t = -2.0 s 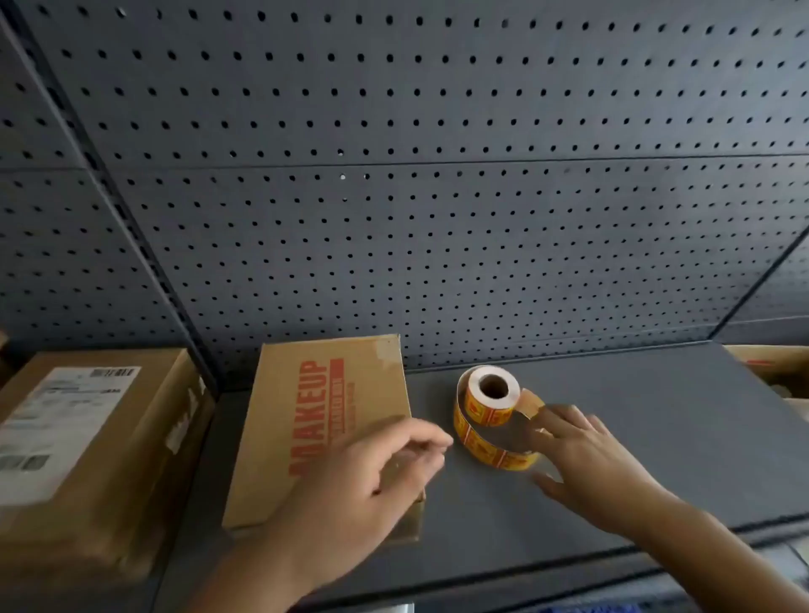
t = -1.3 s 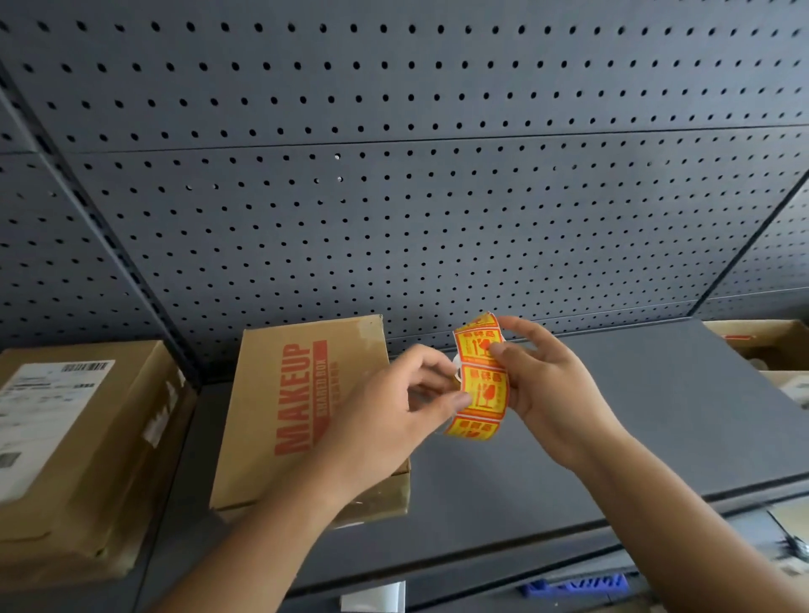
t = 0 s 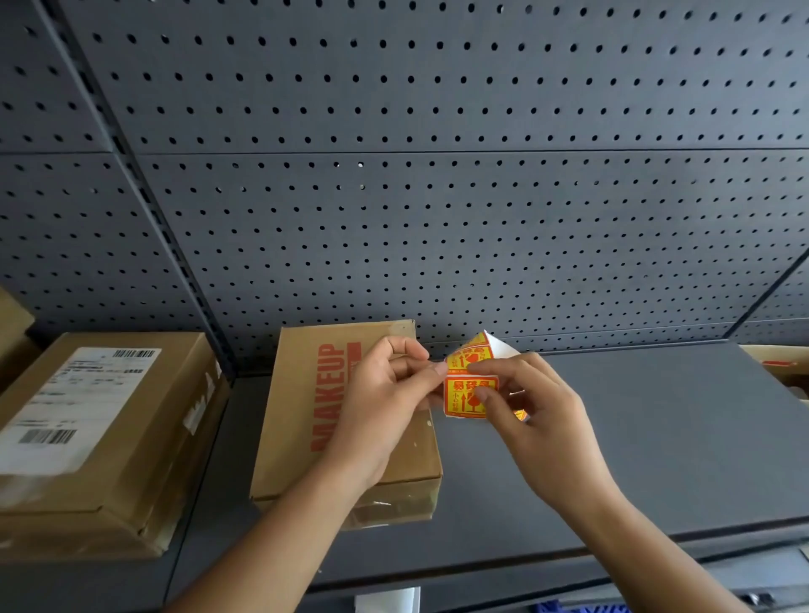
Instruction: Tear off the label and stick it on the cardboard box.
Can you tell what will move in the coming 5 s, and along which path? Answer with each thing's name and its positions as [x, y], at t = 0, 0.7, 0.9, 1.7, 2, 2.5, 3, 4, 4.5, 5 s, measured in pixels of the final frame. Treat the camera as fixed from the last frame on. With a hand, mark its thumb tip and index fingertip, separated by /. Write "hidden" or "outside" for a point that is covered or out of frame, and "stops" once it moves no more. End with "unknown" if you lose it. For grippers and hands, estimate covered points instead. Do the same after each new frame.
roll of yellow fragile stickers: [496, 386] [491, 393] [491, 395] [509, 416] [430, 375] stops
yellow and red fragile sticker: [469, 396] [464, 394] [464, 395] [532, 377] [502, 377] [349, 354] [296, 326] [292, 337] [291, 338] [298, 338]
left hand: [439, 365]/[427, 360] [441, 369]/[423, 363] [442, 371]/[424, 367] [473, 380]/[479, 386] [464, 360]/[478, 394] [352, 360]/[364, 373] [292, 321]/[288, 338] [290, 330]/[277, 345] [291, 331]/[272, 341] [287, 319]/[272, 314]
right hand: [476, 390]/[468, 372] [469, 392]/[460, 387] [467, 396]/[458, 393] [548, 358]/[537, 341] [511, 354]/[502, 329] [393, 353]/[384, 329] [331, 321]/[326, 298] [321, 327]/[311, 329] [321, 332]/[309, 335] [313, 318]/[329, 311]

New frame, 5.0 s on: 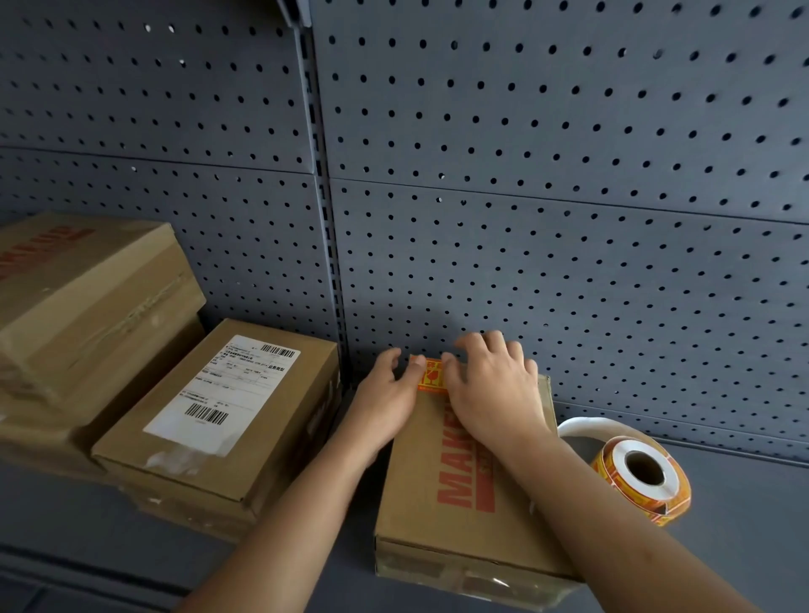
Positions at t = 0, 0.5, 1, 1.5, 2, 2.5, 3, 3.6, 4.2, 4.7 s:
cardboard box with red MAKEUP print: [470, 480] [470, 480] [470, 480] [470, 480] [470, 480] [486, 482] [495, 473] [482, 449] [487, 459] [496, 471]
yellow and red fragile sticker: [432, 374] [433, 376] [432, 375] [433, 376] [429, 376] [433, 375] [429, 380] [404, 447] [404, 453] [399, 390]
left hand: [420, 350]/[400, 338] [414, 353]/[420, 354] [416, 353]/[427, 366] [412, 353]/[427, 375] [407, 349]/[398, 337] [438, 441]/[441, 424] [439, 491]/[410, 402] [426, 512]/[395, 430] outside/[423, 509] [434, 519]/[408, 437]
right hand: [447, 354]/[460, 349] [459, 357]/[458, 370] [450, 357]/[458, 369] [457, 357]/[460, 368] [537, 359]/[535, 336] [525, 458]/[531, 429] [528, 515]/[576, 418] [543, 558]/[570, 476] [579, 397]/[542, 389] [619, 482]/[576, 468]

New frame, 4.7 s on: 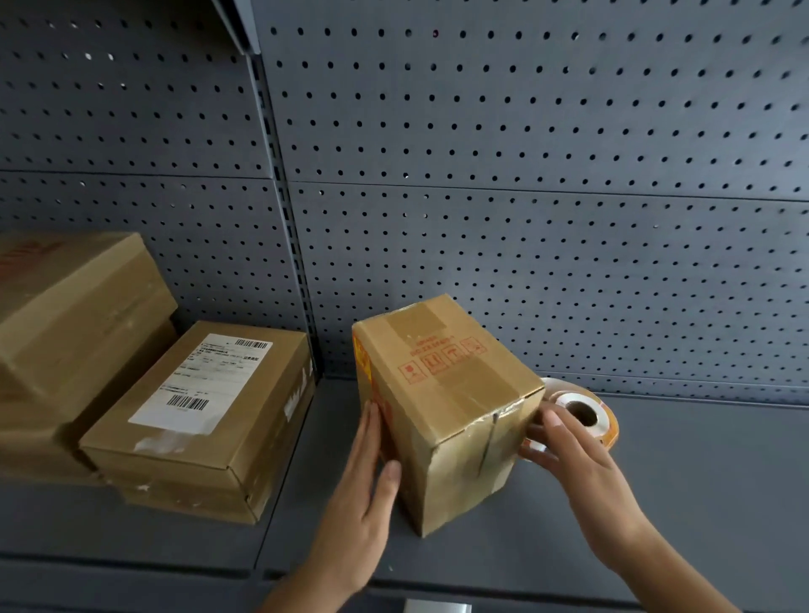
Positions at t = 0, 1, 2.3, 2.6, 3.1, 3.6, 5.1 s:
cardboard box with red MAKEUP print: [445, 411] [446, 407] [447, 389] [447, 389] [444, 392] [437, 413] [441, 419]
left hand: [398, 459]/[374, 400] [404, 511]/[380, 436] [357, 408]/[375, 383] [366, 420]/[370, 382] [385, 434]/[378, 390] [367, 392]/[383, 375] [415, 378]/[415, 352]
right hand: [549, 414]/[515, 408] [525, 349]/[507, 339] [535, 439]/[516, 409] [509, 433]/[527, 382] [488, 434]/[491, 389] [503, 387]/[484, 377] [529, 423]/[524, 429]

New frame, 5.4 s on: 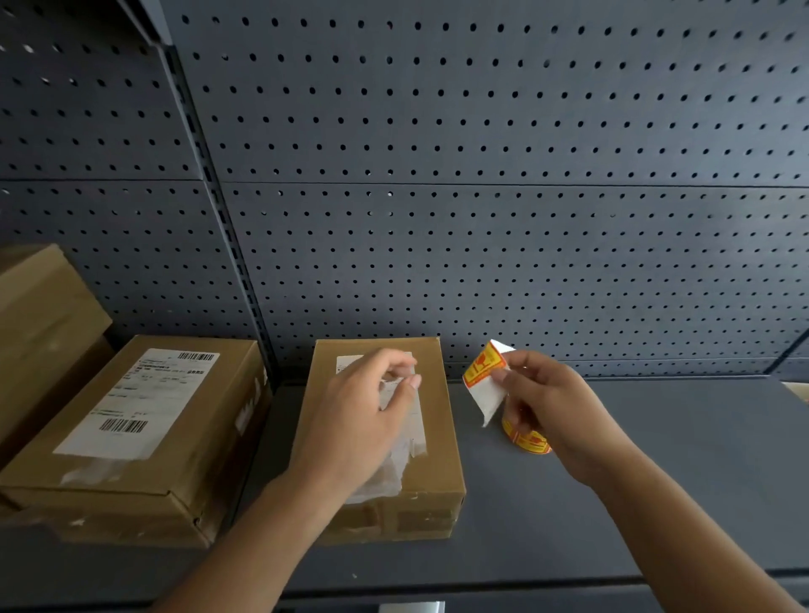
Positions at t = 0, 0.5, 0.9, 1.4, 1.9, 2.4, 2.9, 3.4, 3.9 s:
roll of yellow fragile stickers: [526, 427] [525, 413] [510, 401] [500, 401] [503, 404] [529, 416] [533, 411] stops
yellow and red fragile sticker: [484, 365] [490, 351] [484, 367] [470, 366] [474, 365] [503, 360] [551, 331] [497, 329] [390, 337]
left hand: [413, 376]/[416, 362] [472, 368]/[464, 342] [469, 382]/[462, 357] [473, 385]/[464, 359] [470, 384]/[462, 358] [468, 387]/[463, 360] [469, 383]/[469, 368] [471, 338]/[483, 362] [371, 341]/[382, 349]
right hand: [496, 369]/[489, 373] [495, 370]/[500, 363] [478, 383]/[476, 369] [478, 383]/[478, 384] [474, 386]/[479, 391] [520, 349]/[515, 362] [582, 317]/[574, 329] [520, 331]/[517, 340] [415, 347]/[419, 327]

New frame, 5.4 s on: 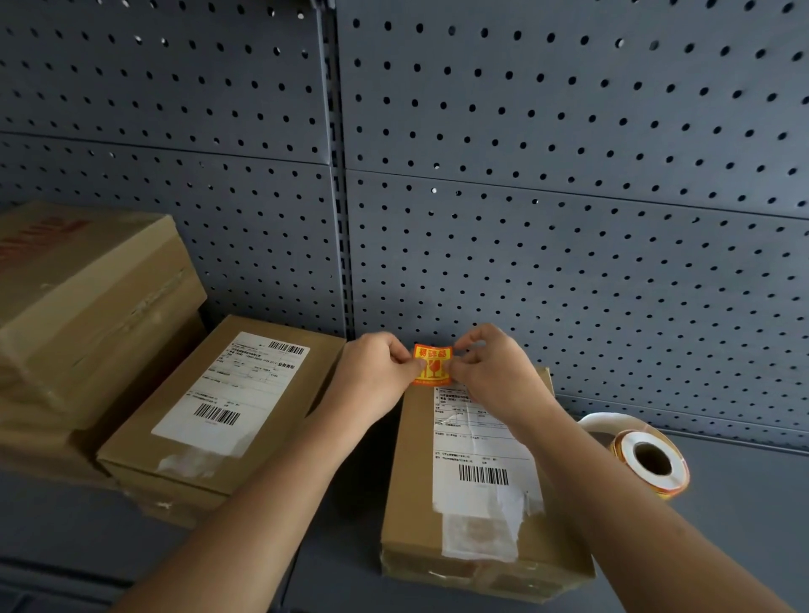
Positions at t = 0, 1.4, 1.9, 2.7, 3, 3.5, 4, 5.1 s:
cardboard box with red MAKEUP print: [478, 474] [478, 474] [478, 474] [478, 474] [478, 474] [478, 474] [485, 474] [579, 459]
yellow and red fragile sticker: [432, 365] [433, 369] [436, 369] [434, 370] [438, 371] [430, 368] [431, 369] [503, 322]
left hand: [423, 356]/[410, 362] [424, 347]/[421, 352] [413, 346]/[419, 350] [426, 343]/[421, 355] [419, 345]/[420, 349] [412, 370]/[393, 367] [439, 443]/[436, 433] [514, 451]/[508, 393]
right hand: [446, 358]/[454, 344] [443, 353]/[458, 365] [459, 350]/[459, 363] [444, 351]/[458, 367] [470, 352]/[461, 358] [526, 333]/[518, 314] [519, 456]/[521, 437] [614, 466]/[623, 413]

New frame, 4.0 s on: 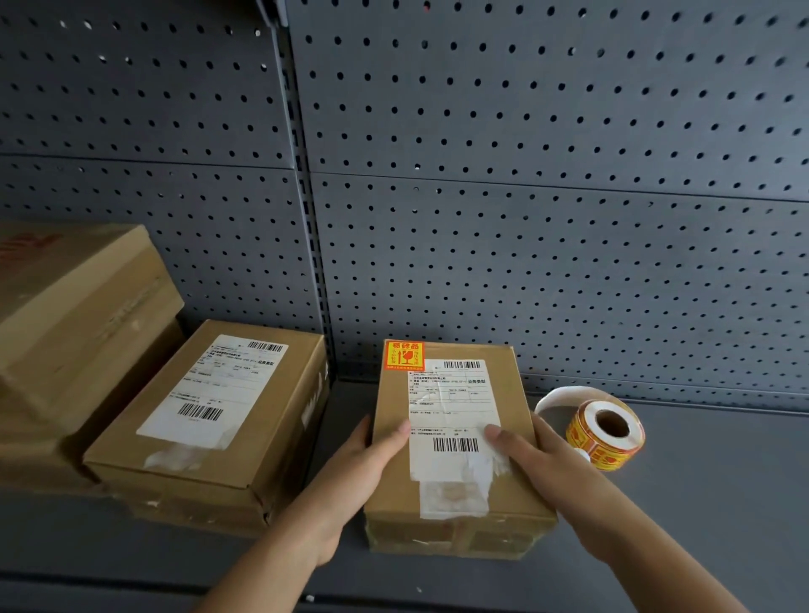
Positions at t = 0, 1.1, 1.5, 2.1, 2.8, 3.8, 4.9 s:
cardboard box with red MAKEUP print: [455, 442] [523, 409] [630, 428] outside outside outside outside
yellow and red fragile sticker: [403, 355] [462, 303] [567, 306] outside outside outside outside
left hand: [413, 420]/[412, 413] [474, 413]/[468, 364] [572, 436]/[562, 377] outside outside outside outside
right hand: [486, 426]/[489, 410] [563, 421]/[570, 375] [677, 455]/[699, 390] outside outside outside outside

